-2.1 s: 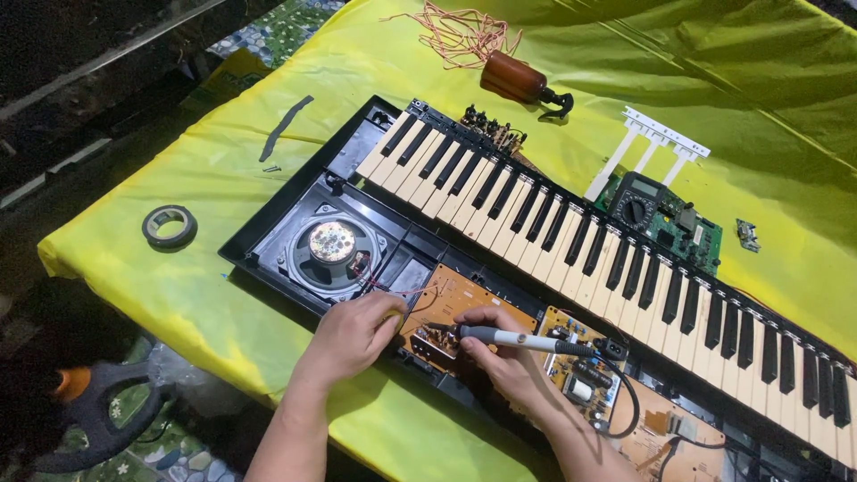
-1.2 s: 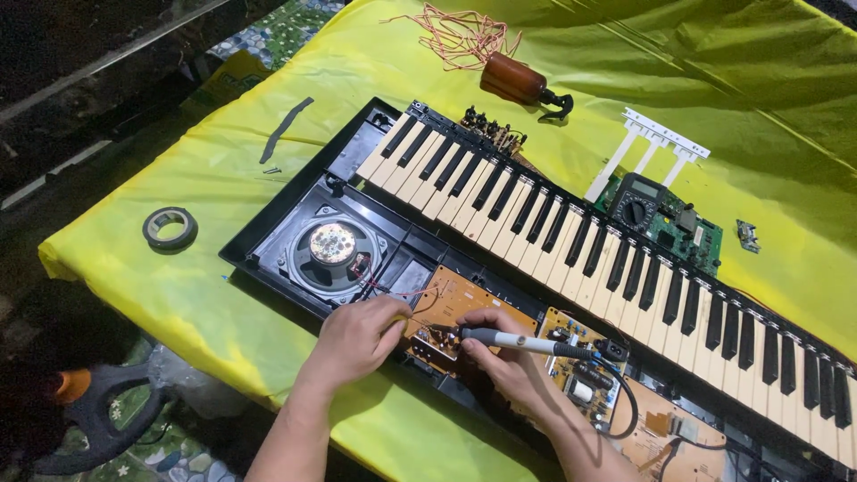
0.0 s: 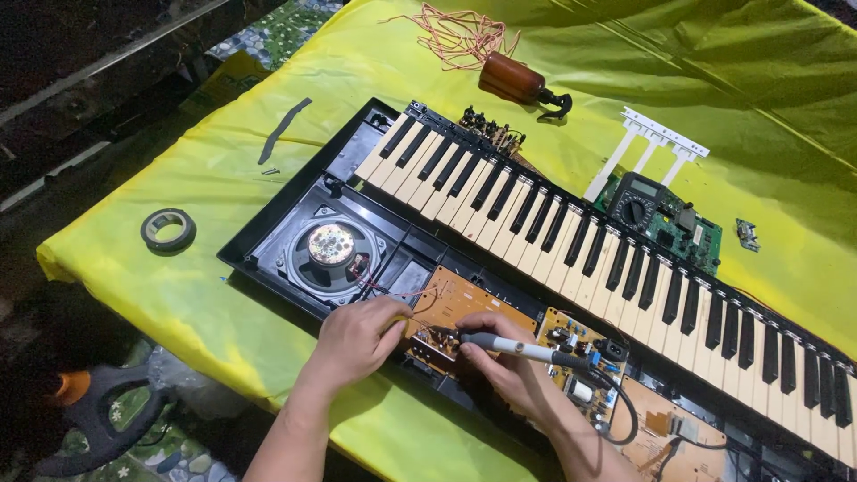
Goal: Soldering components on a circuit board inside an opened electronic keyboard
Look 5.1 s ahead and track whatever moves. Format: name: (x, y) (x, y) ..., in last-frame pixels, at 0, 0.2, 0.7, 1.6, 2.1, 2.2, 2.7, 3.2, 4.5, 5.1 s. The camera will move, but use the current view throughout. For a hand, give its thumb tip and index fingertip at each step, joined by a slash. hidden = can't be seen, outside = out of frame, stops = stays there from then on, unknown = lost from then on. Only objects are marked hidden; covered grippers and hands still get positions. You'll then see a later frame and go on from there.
white and grey soldering iron: (513, 347) (517, 343) (518, 345) (520, 340) (528, 341) (530, 342) (533, 341) (535, 342) (516, 357) (501, 377)
left hand: (403, 322)/(408, 313) (405, 324)/(409, 316) (404, 326)/(407, 316) (408, 327)/(412, 318) (406, 327)/(410, 319) (408, 326)/(410, 318) (410, 327)/(415, 318) (408, 327)/(411, 320) (414, 339)/(417, 329) (408, 326)/(412, 319)
right hand: (463, 348)/(461, 325) (468, 345)/(467, 326) (466, 348)/(464, 329) (469, 341)/(468, 321) (473, 342)/(472, 323) (475, 341)/(473, 323) (476, 340)/(473, 322) (476, 342)/(477, 322) (467, 355)/(464, 334) (455, 364)/(454, 346)

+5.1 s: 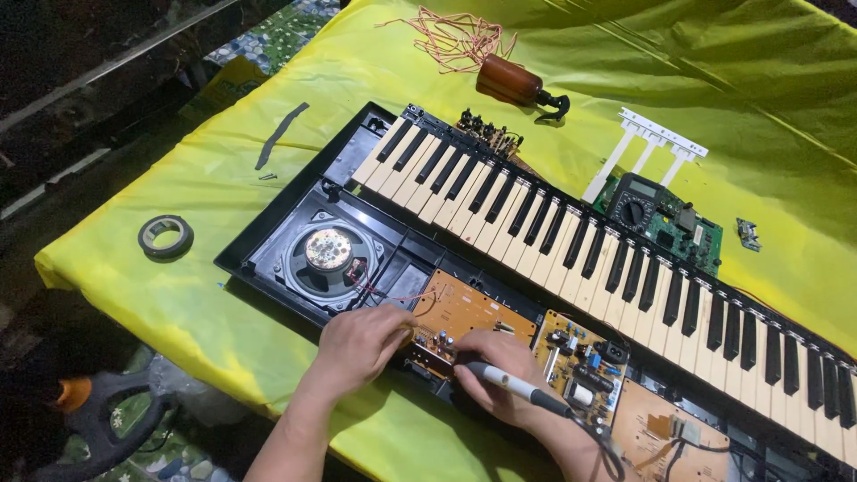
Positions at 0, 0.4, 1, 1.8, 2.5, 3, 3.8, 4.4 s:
white and grey soldering iron: (502, 380) (522, 362) (516, 362) (487, 395) (528, 337) (511, 354) (503, 332) (498, 335)
left hand: (408, 330)/(412, 323) (418, 311)/(419, 322) (425, 317)/(432, 313) (420, 312)/(428, 308) stops
right hand: (455, 368)/(454, 350) (470, 359)/(473, 326) (468, 359)/(473, 321) (444, 373)/(443, 351) (477, 337)/(483, 309) (464, 351)/(465, 321) (456, 341)/(457, 312) (452, 338)/(455, 333)

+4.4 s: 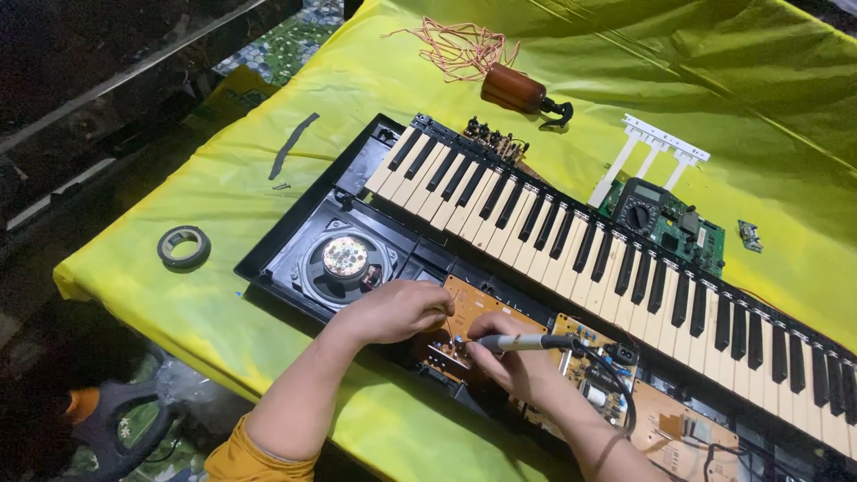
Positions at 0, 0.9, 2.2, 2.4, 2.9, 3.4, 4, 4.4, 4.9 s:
white and grey soldering iron: (516, 343) (515, 366) (519, 358) (518, 358) (541, 348) (521, 364) (516, 357) (525, 356) (531, 353)
left hand: (441, 318)/(449, 315) (436, 324)/(446, 321) (437, 333)/(449, 327) stops

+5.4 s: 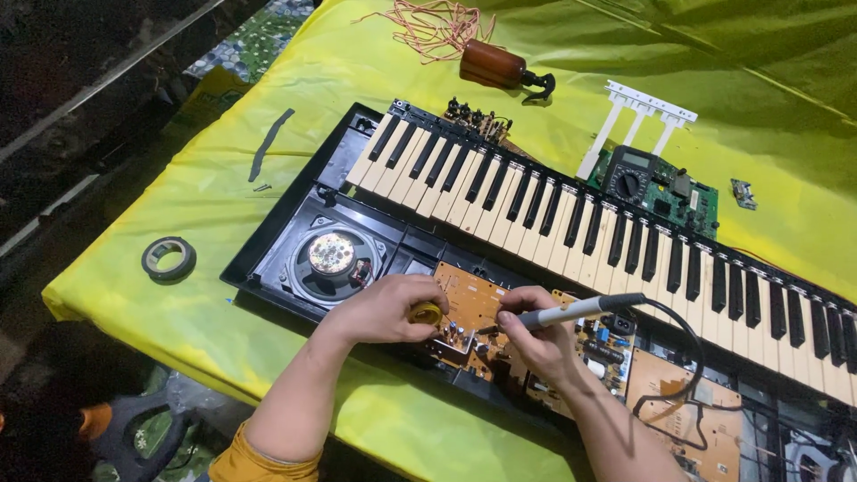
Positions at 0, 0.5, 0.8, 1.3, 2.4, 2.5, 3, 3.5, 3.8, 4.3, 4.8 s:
white and grey soldering iron: (560, 313) (566, 368) (555, 401) (552, 387) (562, 411) (562, 416) (575, 410) (574, 402) (562, 404) (541, 408) (535, 409)
yellow solder wire spool: (424, 316) (410, 305) (400, 310) (398, 378) (432, 395) (440, 397) (438, 400) (408, 390) (375, 381) (395, 384) (394, 383)
left hand: (434, 329)/(446, 312) (420, 322)/(432, 300) (419, 324)/(423, 303) (416, 371)/(411, 362) (447, 392)/(447, 369) (455, 394)/(455, 371) (445, 393)/(447, 371) (414, 382)/(419, 366) (385, 377)/(390, 362) (397, 378)/(410, 365) (400, 380)/(411, 366)
right hand: (499, 313)/(501, 301) (500, 360)/(501, 358) (494, 380)/(494, 373) (493, 372)/(498, 360) (490, 400)/(495, 380) (489, 403)/(493, 382) (501, 385)/(500, 386) (503, 381)/(500, 382) (499, 390)/(501, 378) (480, 391)/(482, 372) (475, 393)/(479, 373)

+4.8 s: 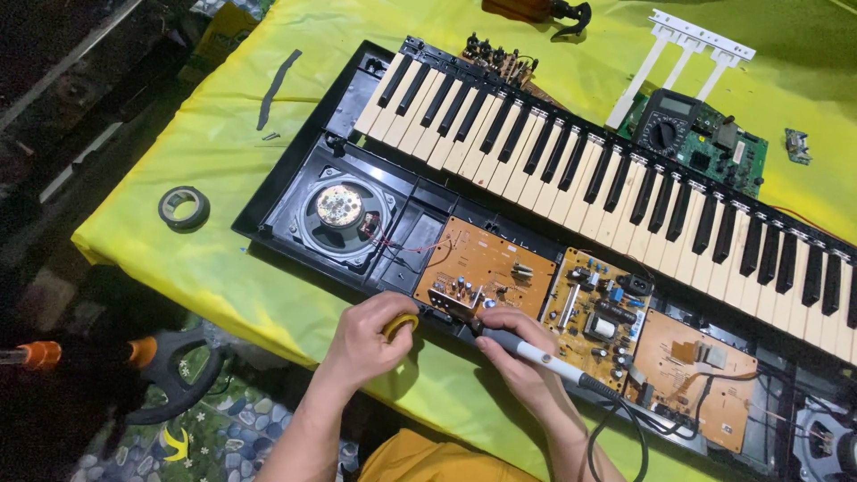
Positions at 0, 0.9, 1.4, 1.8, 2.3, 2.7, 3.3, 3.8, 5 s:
white and grey soldering iron: (536, 356) (526, 369) (516, 375) (519, 372) (508, 375) (534, 367) (571, 365) (559, 344) (549, 347)
yellow solder wire spool: (399, 325) (396, 326) (393, 326) (390, 325) (387, 324) (377, 317) (415, 326) (410, 325) (416, 331)
left hand: (405, 323)/(416, 310) (401, 324)/(412, 313) (396, 323)/(408, 314) (395, 323)/(404, 312) (393, 321)/(402, 310) (386, 314)/(393, 301) (425, 322)/(429, 310) (411, 319)/(424, 313) (421, 325)/(434, 314)
right hand: (476, 338)/(482, 320) (471, 347)/(475, 331) (463, 354)/(468, 335) (464, 353)/(468, 334) (456, 351)/(462, 335) (477, 347)/(477, 334) (526, 341)/(517, 329) (511, 317)/(503, 316) (495, 320)/(494, 317)

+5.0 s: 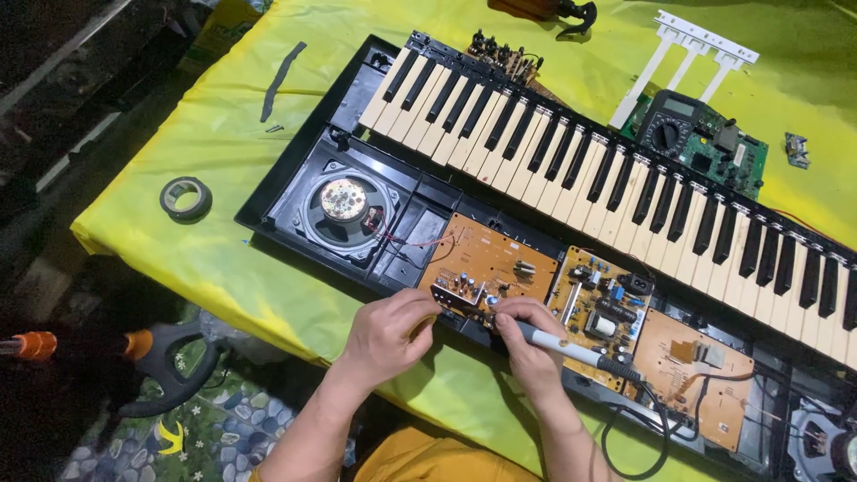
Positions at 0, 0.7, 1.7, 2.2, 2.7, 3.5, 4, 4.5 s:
white and grey soldering iron: (552, 343) (557, 366) (577, 356) (577, 356) (586, 348) stops
yellow solder wire spool: (419, 325) (480, 330) (506, 320) (507, 322) (518, 313) stops
left hand: (424, 319)/(437, 308) (485, 332)/(487, 315) unknown
right hand: (498, 315)/(497, 312) (493, 341)/(495, 320) (516, 327)/(519, 313) (517, 327)/(518, 315) (528, 320)/(525, 307) (532, 315)/(534, 301) stops

